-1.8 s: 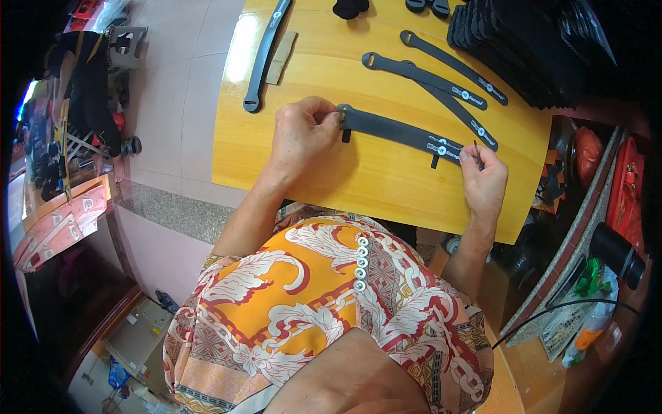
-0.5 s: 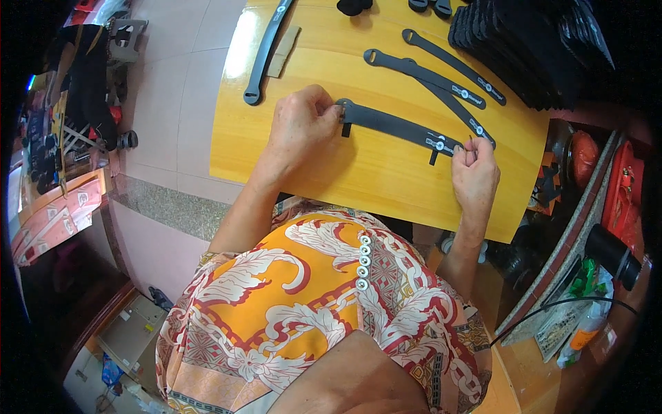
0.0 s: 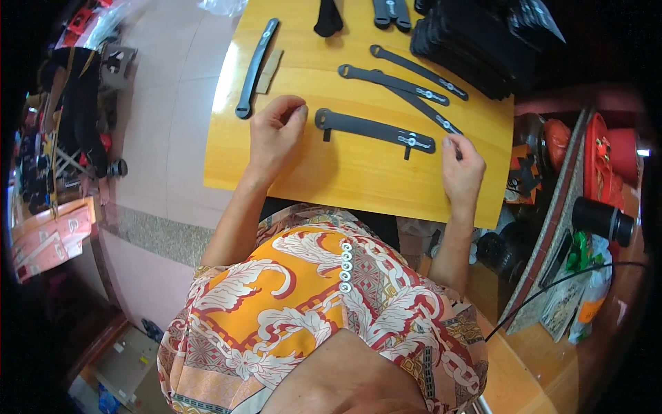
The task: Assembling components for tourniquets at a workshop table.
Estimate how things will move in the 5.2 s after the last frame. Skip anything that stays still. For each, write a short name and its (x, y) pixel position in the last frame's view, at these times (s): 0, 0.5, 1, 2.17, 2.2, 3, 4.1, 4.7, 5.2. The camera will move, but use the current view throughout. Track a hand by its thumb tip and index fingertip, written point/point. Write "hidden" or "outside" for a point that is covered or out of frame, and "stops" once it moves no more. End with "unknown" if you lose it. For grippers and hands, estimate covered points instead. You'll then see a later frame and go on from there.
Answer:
black strap with white logo: (395, 82) (392, 84) (392, 82) (392, 148) (392, 150) (368, 152) (369, 139) (371, 137) (371, 134)
thin metal pick tool: (456, 150) hidden hidden (454, 165) (450, 167) (446, 164) (443, 153) (441, 149) hidden
left hand: (304, 107)/(305, 105) (408, 130)/(414, 117) (421, 139)/(420, 116) (360, 130)/(368, 109) (356, 131)/(364, 113) (315, 140)/(318, 137) (309, 128)/(307, 126) (310, 125)/(300, 123) (307, 121)/(300, 122)
right hand: (447, 139)/(447, 139) (431, 95)/(425, 84) (425, 96)/(427, 92) (443, 159)/(442, 157) (438, 161)/(438, 158) (432, 162)/(432, 161) (429, 153)/(431, 156) (429, 150)/(438, 148) (430, 112)/(433, 101)

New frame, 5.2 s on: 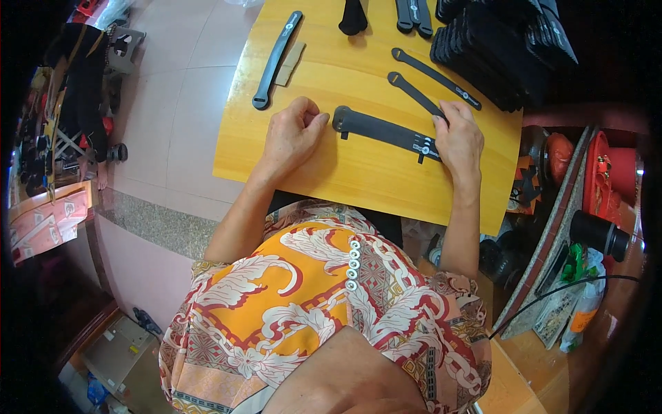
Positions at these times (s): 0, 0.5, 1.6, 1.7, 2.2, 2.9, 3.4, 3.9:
black strap with white logo: (428, 103) hidden (386, 145) (384, 144) (382, 144) (382, 143) (383, 138) (390, 139)
thin metal pick tool: hidden hidden (454, 163) (453, 161) (452, 160) (449, 156) (447, 151) hidden
left hand: (324, 116)/(315, 116) (362, 150)/(365, 122) (329, 128)/(328, 126) (329, 126)/(327, 125) (325, 124)/(324, 122) (324, 123)/(321, 121) (322, 120)/(309, 113) (324, 121)/(316, 112)
right hand: (443, 118)/(447, 107) (442, 169)/(441, 164) (442, 162)/(444, 161) (441, 161)/(443, 161) (439, 159)/(442, 161) (436, 158)/(441, 160) (436, 153)/(445, 151) (435, 84)/(435, 75)

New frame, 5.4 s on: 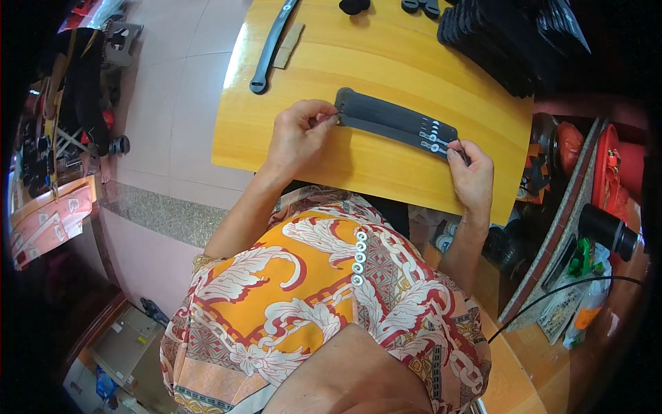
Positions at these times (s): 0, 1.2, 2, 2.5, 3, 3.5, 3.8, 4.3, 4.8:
black strap with white logo: (392, 134) (387, 132) (408, 129) stops
bunch of black straps: (270, 41) (270, 41) (270, 41) (271, 62) (313, 91) (284, 90) (285, 94) (282, 99) (275, 100)
thin metal pick tool: (463, 154) (458, 145) (473, 149) (389, 142) (342, 121) (317, 147) (307, 148) (305, 150) (302, 149)
left hand: (332, 119)/(333, 116) (324, 113)/(321, 113) (293, 88)/(285, 82) (268, 88)/(258, 92) (324, 141)/(327, 138) (283, 99)/(304, 109) (285, 101)/(306, 111) (285, 105)/(305, 115) (282, 108)/(302, 117)
right hand: (450, 150)/(451, 147) (444, 146)/(446, 150) (458, 140)/(463, 144) (369, 138)/(379, 130) (327, 121)/(327, 128) (320, 150)/(320, 141) (312, 151)/(310, 144) (311, 155)/(309, 146) (310, 154)/(303, 144)

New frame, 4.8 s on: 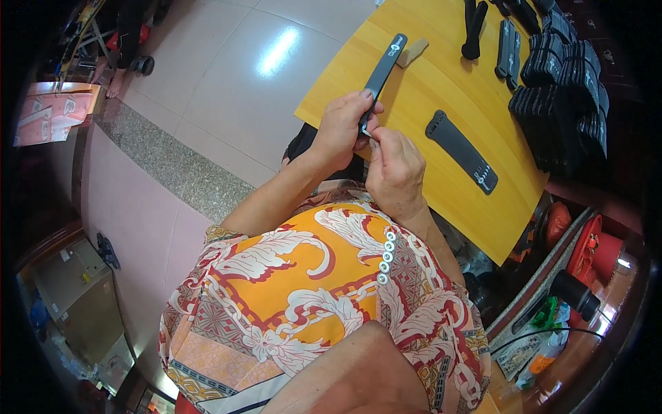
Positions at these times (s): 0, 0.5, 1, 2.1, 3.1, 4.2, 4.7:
bunch of black straps: (376, 83) (375, 65) (377, 50) (463, 70) (436, 65) (410, 84) (416, 81)
thin metal pick tool: (371, 137) (368, 138) (366, 128) (423, 125) hidden hidden hidden
left hand: (367, 92)/(378, 109) (364, 88)/(376, 106) (368, 84)/(377, 98) (426, 78)/(426, 106) (423, 69)/(425, 87) (388, 66)/(403, 88) (401, 118)/(405, 99)
right hand: (375, 144)/(376, 133) (369, 144)/(371, 145) (372, 135)/(369, 140) (432, 134)/(438, 136) (406, 133)/(409, 132) (405, 132)/(403, 109) (406, 117)/(409, 100)

